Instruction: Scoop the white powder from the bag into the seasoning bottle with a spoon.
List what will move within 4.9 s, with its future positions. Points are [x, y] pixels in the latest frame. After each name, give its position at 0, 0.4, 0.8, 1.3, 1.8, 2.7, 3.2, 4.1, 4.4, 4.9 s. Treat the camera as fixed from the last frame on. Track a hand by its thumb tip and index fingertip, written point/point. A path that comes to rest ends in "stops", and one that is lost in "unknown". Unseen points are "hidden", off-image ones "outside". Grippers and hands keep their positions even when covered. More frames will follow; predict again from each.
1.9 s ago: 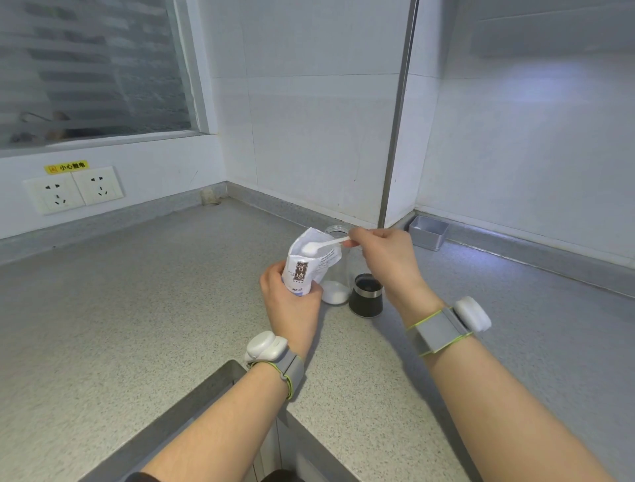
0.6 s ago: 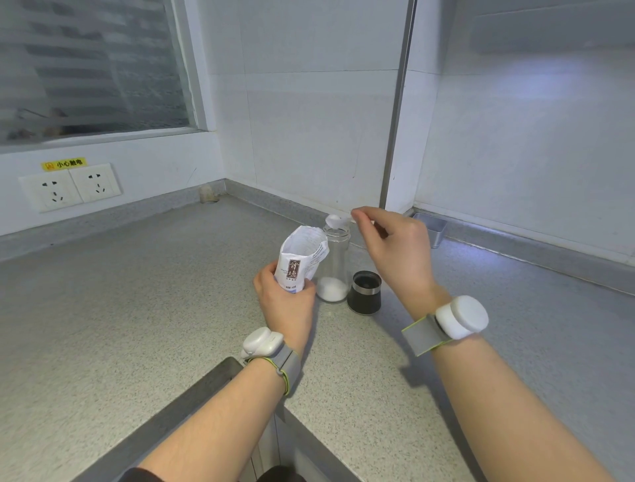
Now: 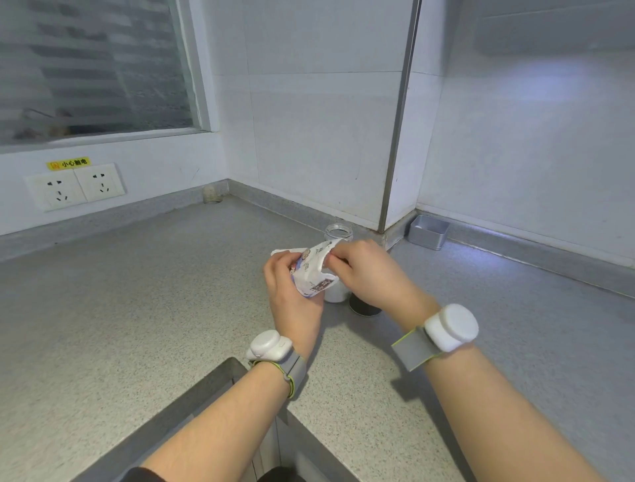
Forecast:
white powder bag: [312, 268] [313, 265] [302, 260] [301, 259] [301, 259] [311, 268] [311, 261] [305, 259] stops
small white plastic spoon: [335, 244] [326, 258] [334, 238] [358, 227] [342, 227] [334, 242] [329, 250] [353, 226] [344, 228] [326, 241]
left hand: [322, 279]/[301, 256] [315, 285]/[296, 260] [310, 284]/[285, 269] [309, 286]/[285, 273] [310, 286]/[284, 270] [324, 279]/[300, 255] [316, 284]/[295, 266] [313, 284]/[288, 270] [311, 284]/[288, 270] [309, 284]/[289, 263]
right hand: [326, 256]/[339, 275] [335, 246]/[332, 262] [360, 230]/[352, 241] [383, 220]/[372, 231] [346, 222]/[348, 224] [322, 251]/[330, 261] [346, 239]/[338, 252] [377, 210]/[371, 236] [351, 220]/[351, 223] [341, 226]/[341, 232]

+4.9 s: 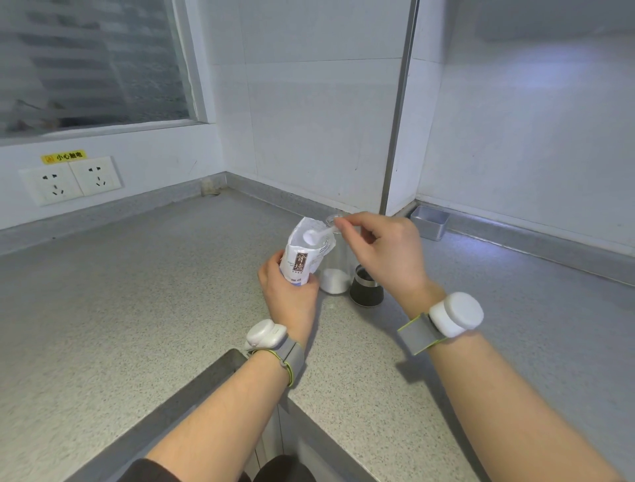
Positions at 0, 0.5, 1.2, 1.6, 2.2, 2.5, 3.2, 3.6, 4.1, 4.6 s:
small white plastic spoon: [325, 233] [331, 227] [338, 219] [357, 217] [343, 214] [322, 235] [328, 241] [342, 217] [354, 218] [347, 213]
left hand: [309, 277]/[288, 255] [318, 273]/[300, 245] [311, 276]/[294, 265] [311, 275]/[293, 265] [308, 277]/[289, 264] [310, 275]/[289, 253] [317, 274]/[298, 258] [312, 273]/[293, 263] stops
right hand: [341, 217]/[341, 223] [319, 247]/[349, 264] [364, 213]/[353, 224] [383, 209]/[369, 221] [358, 204]/[356, 207] [331, 230]/[332, 234] [344, 226]/[338, 242] [370, 213]/[359, 224] [380, 202]/[370, 220] [361, 203]/[360, 207]

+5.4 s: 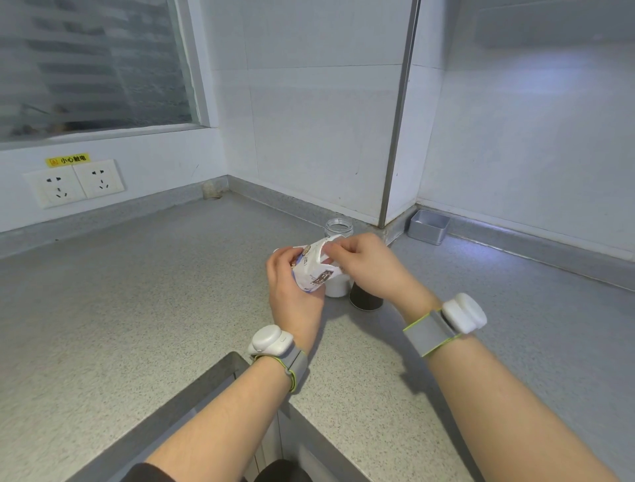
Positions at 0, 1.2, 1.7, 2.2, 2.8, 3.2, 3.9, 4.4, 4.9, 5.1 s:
white powder bag: [313, 264] [303, 254] [303, 255] [313, 260] [313, 255] [304, 252] [304, 254] [307, 256] [312, 262] [311, 256]
small white plastic spoon: hidden [355, 222] [350, 216] [339, 228] [328, 242] [349, 217] [346, 220] [320, 240] [324, 257] [326, 246]
left hand: [322, 278]/[305, 252] [312, 278]/[291, 267] [310, 279]/[288, 264] [319, 278]/[299, 252] [320, 277]/[294, 258] [315, 276]/[289, 263] [312, 277]/[286, 264] [311, 278]/[286, 258] [320, 280]/[298, 254] [317, 277]/[293, 260]
right hand: [325, 244]/[336, 271] [376, 206]/[366, 222] [362, 206]/[362, 209] [321, 249]/[332, 263] [348, 226]/[340, 241] [376, 215]/[365, 225] [356, 212]/[357, 215] [332, 227]/[336, 232] [330, 241]/[343, 268] [342, 227]/[333, 246]

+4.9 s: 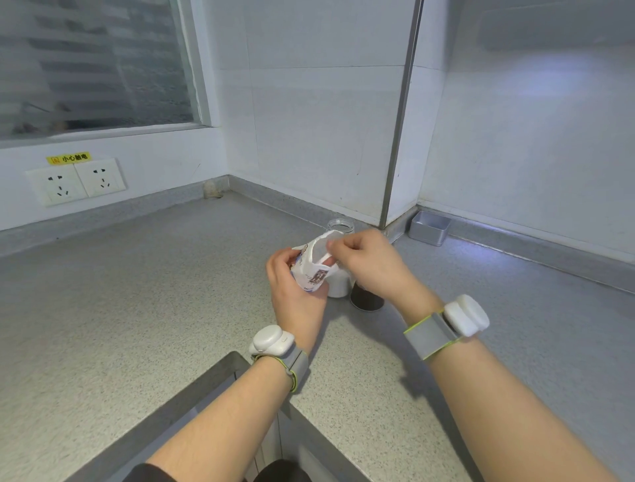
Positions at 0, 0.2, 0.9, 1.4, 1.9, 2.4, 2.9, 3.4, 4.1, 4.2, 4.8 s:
white powder bag: [314, 262] [312, 256] [303, 253] [304, 256] [312, 263] [314, 261] [303, 254] [304, 254] [316, 264] stops
small white plastic spoon: [325, 257] [328, 246] [361, 220] [345, 219] [336, 236] [327, 252] [353, 217] [350, 223] [341, 239] [340, 241] [332, 254]
left hand: [321, 280]/[300, 254] [318, 277]/[294, 260] [313, 277]/[288, 265] [313, 278]/[287, 264] [320, 276]/[298, 253] [320, 280]/[301, 257] [311, 278]/[286, 265] [312, 278]/[287, 265] [323, 279]/[302, 248] stops
right hand: [332, 241]/[344, 269] [344, 228]/[335, 246] [389, 210]/[372, 226] [354, 214]/[354, 213] [321, 250]/[333, 260] [337, 240]/[331, 255] [381, 216]/[368, 223] [359, 217]/[358, 225] [330, 251]/[347, 265] [334, 255]/[357, 266] [340, 240]/[341, 255]

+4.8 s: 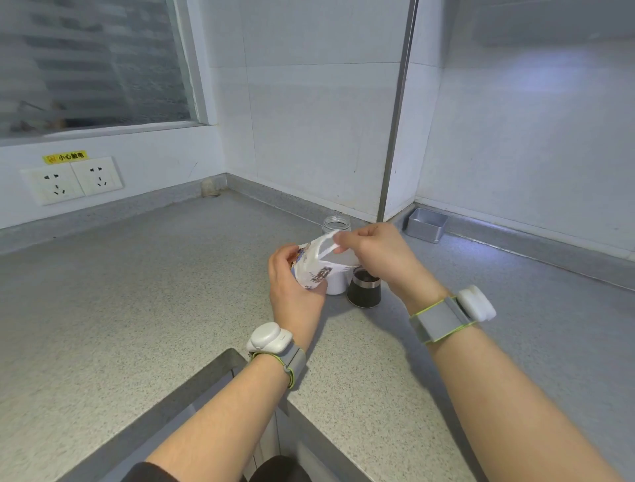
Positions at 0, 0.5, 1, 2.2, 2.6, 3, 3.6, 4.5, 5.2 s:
white powder bag: [317, 260] [302, 252] [301, 252] [312, 261] [314, 260] [307, 253] [304, 252] [311, 257] [312, 257]
small white plastic spoon: [328, 250] [336, 222] [356, 220] hidden [324, 254] [332, 230] [356, 218] [323, 245] [328, 247]
left hand: [322, 277]/[300, 249] [309, 273]/[286, 260] [308, 274]/[286, 261] [321, 277]/[303, 251] [320, 278]/[302, 251] [315, 272]/[290, 258] [312, 274]/[287, 262] [318, 274]/[295, 249] [316, 275]/[296, 252]
right hand: [336, 236]/[337, 251] [362, 216]/[357, 227] [381, 210]/[372, 223] [318, 248]/[329, 259] [330, 239]/[343, 264] [358, 218]/[349, 232] [383, 205]/[373, 229] [327, 233]/[329, 237] [338, 232]/[336, 249]

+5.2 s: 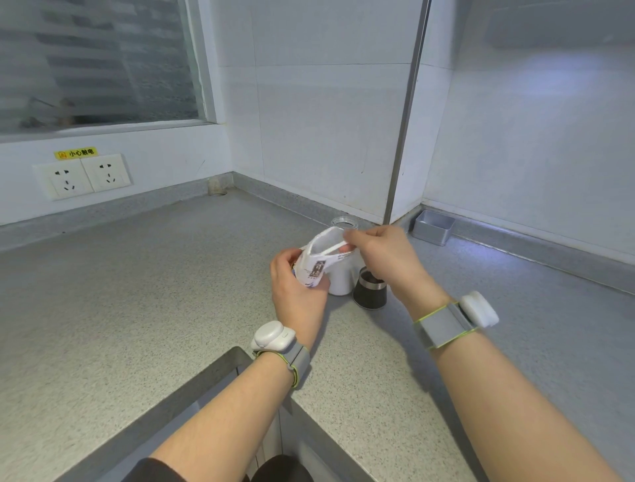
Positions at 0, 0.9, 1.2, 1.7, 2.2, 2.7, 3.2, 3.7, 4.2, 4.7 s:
small white plastic spoon: [335, 247] [362, 221] [352, 221] [335, 226] [333, 233] [332, 239] [367, 215] [352, 222] [329, 236] hidden
left hand: [323, 275]/[303, 251] [315, 274]/[293, 262] [314, 274]/[291, 260] [313, 273]/[290, 256] [325, 274]/[306, 248] [317, 274]/[297, 255] [314, 275]/[292, 260] [315, 275]/[291, 261] [312, 274]/[290, 258] [325, 276]/[304, 250]
right hand: [346, 232]/[343, 250] [391, 209]/[376, 224] [360, 213]/[362, 217] [354, 211]/[353, 217] [326, 253]/[340, 274] [356, 224]/[348, 239] [396, 213]/[381, 223] [362, 214]/[362, 222] [343, 223]/[342, 225] [328, 247]/[354, 269]

